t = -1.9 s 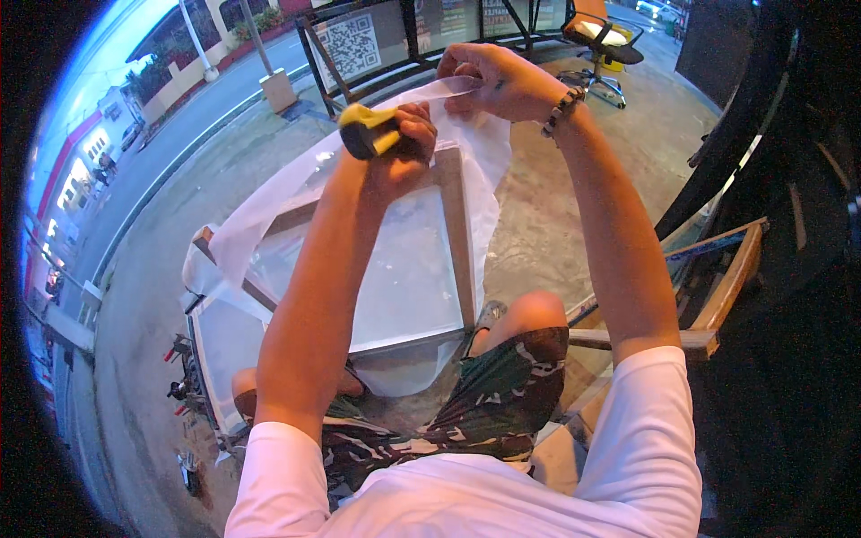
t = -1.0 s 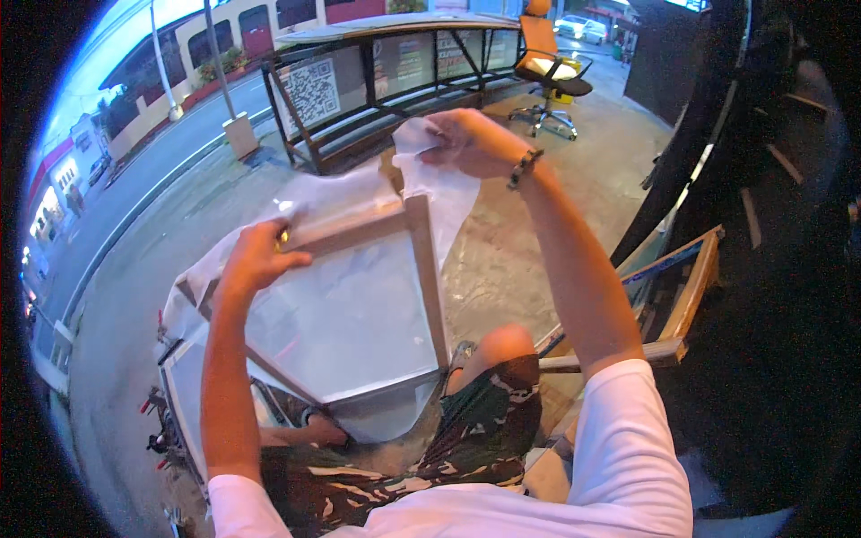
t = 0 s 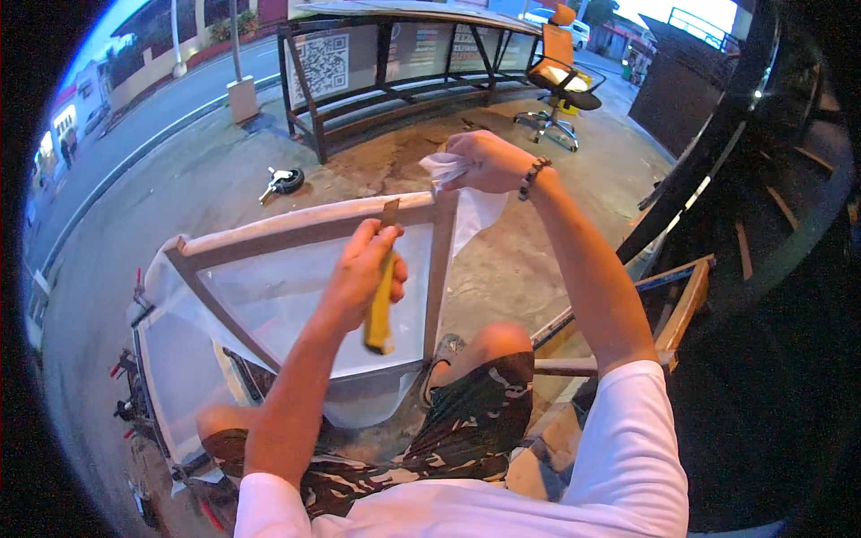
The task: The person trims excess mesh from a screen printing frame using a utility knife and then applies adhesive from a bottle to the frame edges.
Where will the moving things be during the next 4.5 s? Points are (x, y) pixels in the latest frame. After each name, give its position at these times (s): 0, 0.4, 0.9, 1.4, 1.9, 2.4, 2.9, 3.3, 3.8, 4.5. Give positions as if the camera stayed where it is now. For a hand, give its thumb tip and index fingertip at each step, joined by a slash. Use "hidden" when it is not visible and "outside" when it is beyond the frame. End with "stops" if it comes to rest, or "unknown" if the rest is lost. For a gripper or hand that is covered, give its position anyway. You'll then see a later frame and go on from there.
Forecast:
wooden screen printing frame with mesh: (323, 285) (309, 292) (313, 289) (314, 286) (322, 287) (324, 284) (325, 284) (332, 284) (333, 284) (350, 282)
yellow utility knife: (381, 285) (428, 266) (430, 263) (441, 259) (461, 257) (465, 252) (487, 256) (500, 319) (528, 332) hidden
white mesh scrap: (451, 175) (445, 178) (440, 174) (440, 175) (447, 176) (448, 166) (440, 168) (450, 170) (457, 175) (501, 218)
left hand: (392, 231)/(401, 236) (429, 227)/(424, 210) (434, 221)/(437, 209) (439, 216)/(445, 209) (457, 217)/(458, 219) (461, 206)/(461, 212) (485, 206)/(481, 221) (517, 285)/(509, 290) (554, 299)/(541, 296) (273, 250)/(263, 218)
right hand: (445, 185)/(451, 166) (436, 189)/(441, 174) (437, 179)/(437, 164) (437, 180)/(440, 167) (440, 179)/(439, 165) (442, 173)/(438, 156) (436, 179)/(433, 164) (441, 187)/(444, 174) (446, 191)/(451, 181) (486, 217)/(487, 211)

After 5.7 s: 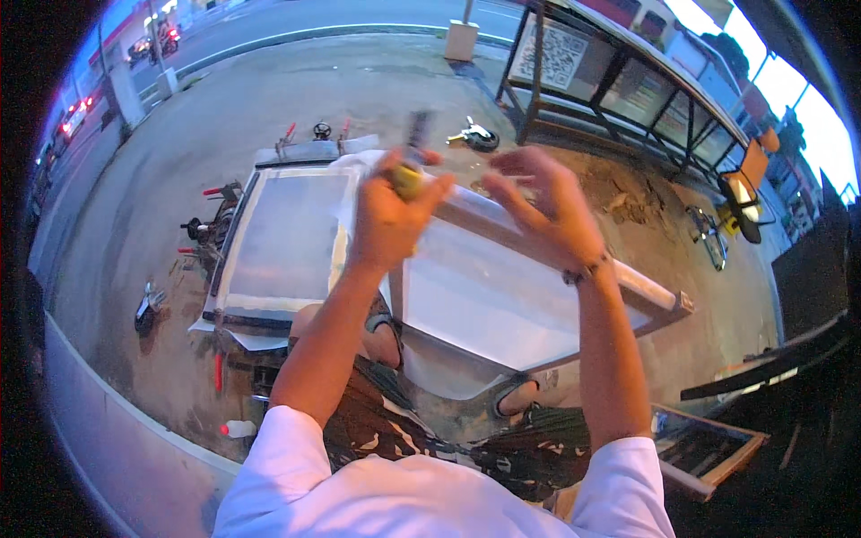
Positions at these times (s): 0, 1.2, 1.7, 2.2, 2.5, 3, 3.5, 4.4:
wooden screen printing frame with mesh: (504, 293) (479, 257) (477, 259) (478, 259) (480, 259) (479, 257) (474, 258) (490, 262)
yellow utility knife: (409, 168) (397, 188) (399, 179) (396, 177) (386, 172) (380, 163) (374, 165) (293, 190)
white mesh scrap: hidden (411, 124) (408, 124) (396, 123) (399, 130) (401, 126) (389, 125) (381, 105)
left hand: (450, 181)/(438, 163) (408, 200)/(409, 162) (414, 187)/(412, 159) (414, 182)/(408, 161) (403, 172)/(392, 167) (391, 167)/(382, 156) (393, 162)/(379, 154) (320, 182)/(314, 181)
right hand: (492, 179)/(502, 180) (430, 128)/(434, 129) (432, 128)/(436, 127) (429, 129)/(432, 130) (430, 133)/(432, 129) (424, 129)/(431, 130) (407, 127)/(420, 111) (419, 121)/(407, 105)

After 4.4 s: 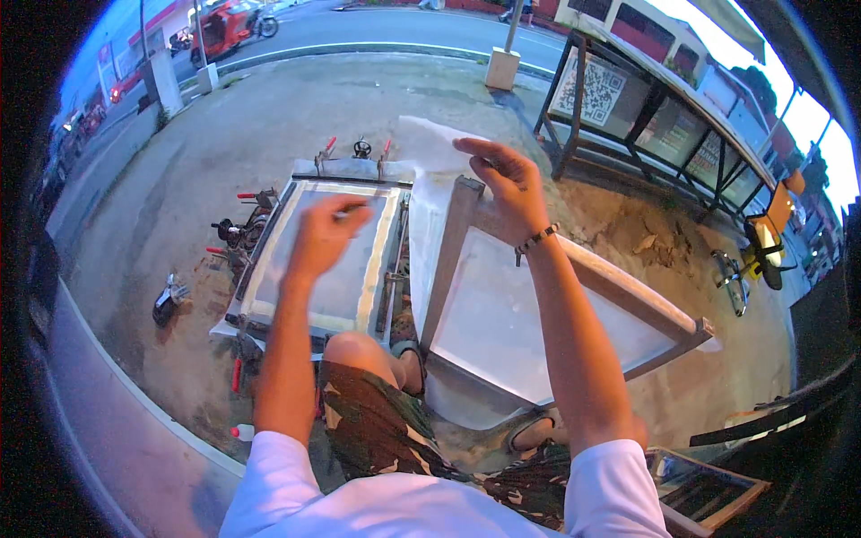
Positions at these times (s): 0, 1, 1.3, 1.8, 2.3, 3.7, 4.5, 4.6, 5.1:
wooden screen printing frame with mesh: (531, 309) (546, 317) (538, 316) (550, 321) (561, 330) (534, 312) (518, 310) (523, 304) (521, 315)
yellow utility knife: (339, 215) (394, 160) (423, 188) (424, 182) (418, 187) (293, 265) (257, 528) (261, 517) hidden
white mesh scrap: (437, 143) (504, 132) (598, 135) hidden hidden hidden hidden hidden hidden
left hand: (368, 211)/(361, 208) (438, 186)/(427, 166) (457, 223)/(457, 184) (460, 202)/(453, 183) (457, 199)/(451, 183) (284, 223)/(302, 226) (257, 518)/(248, 520) (259, 509)/(251, 513) (229, 355)/(225, 356)
right hand: (474, 163)/(463, 145) (524, 146)/(526, 128) (631, 162)/(629, 142) (620, 499)/(614, 499) (584, 500)/(579, 505) (625, 286)/(630, 293) (633, 262)/(632, 268) (637, 267)/(637, 265) (590, 305)/(596, 278)

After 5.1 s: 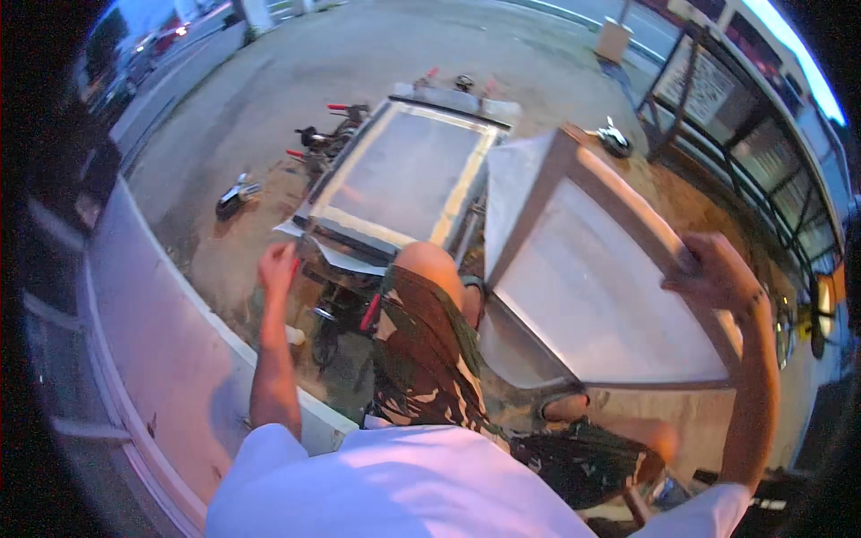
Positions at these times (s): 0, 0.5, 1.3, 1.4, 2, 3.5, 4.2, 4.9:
wooden screen printing frame with mesh: (599, 276) (667, 284) (644, 263) (641, 257) (624, 240) (650, 309) (669, 311) (662, 304)
left hand: (287, 253)/(283, 254) (529, 179)/(521, 169) (499, 267)/(499, 248) (501, 267)/(502, 247) (534, 272)/(539, 248) (586, 233)/(584, 234) (596, 234)/(624, 186) (625, 140)/(605, 139)
right hand: (671, 283)/(682, 258) (762, 292)/(764, 277) (750, 231)/(737, 238) (752, 234)/(738, 241) (729, 273)/(707, 264) (707, 399)/(687, 402) (785, 398)/(775, 367) (757, 348)/(776, 321)

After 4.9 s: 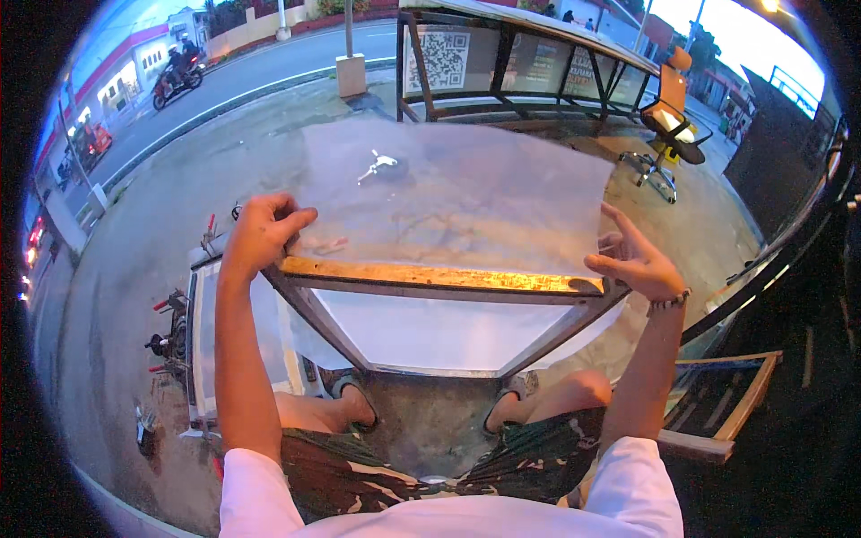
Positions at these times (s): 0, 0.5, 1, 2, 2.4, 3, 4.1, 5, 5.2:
wooden screen printing frame with mesh: (441, 320) (433, 293) (428, 299) (455, 285) (464, 289) (445, 279) (436, 281) (461, 291) (461, 292)
white adhesive bottle with red cap: (255, 519) (255, 519) (255, 519) (255, 519) (255, 519) (241, 518) (360, 170) (465, 128) (489, 133)
left hand: (311, 214)/(299, 226) (296, 184)/(291, 190) (179, 409)/(183, 425) outside outside (244, 517)/(236, 521) (356, 235)/(332, 191) (487, 121)/(464, 98) (527, 129)/(500, 96)
right hand: (590, 259)/(600, 210) (574, 215)/(576, 183) (580, 200)/(576, 171) (565, 197)/(561, 172) (592, 207)/(585, 182) (598, 204)/(587, 183) (578, 193)/(575, 191) (565, 210)/(546, 185) (564, 202)/(548, 177)

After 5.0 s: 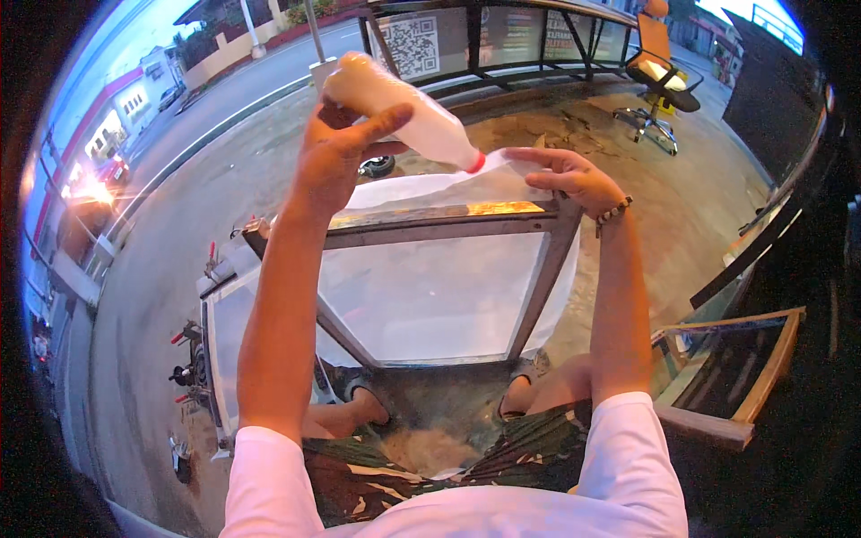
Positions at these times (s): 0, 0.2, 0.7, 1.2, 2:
wooden screen printing frame with mesh: (430, 285) (431, 286) (445, 291) (454, 283) (458, 283)
white adhesive bottle with red cap: (404, 114) (432, 114) (494, 117) stops
left hand: (400, 103)/(382, 85) (443, 100)/(417, 73) (522, 121)/(482, 72) (525, 112)/(493, 71) (528, 114)/(496, 80)
right hand: (530, 179)/(508, 156) (527, 171)/(509, 147) (534, 166)/(514, 153) (539, 156)/(517, 151) (539, 157)/(518, 155)

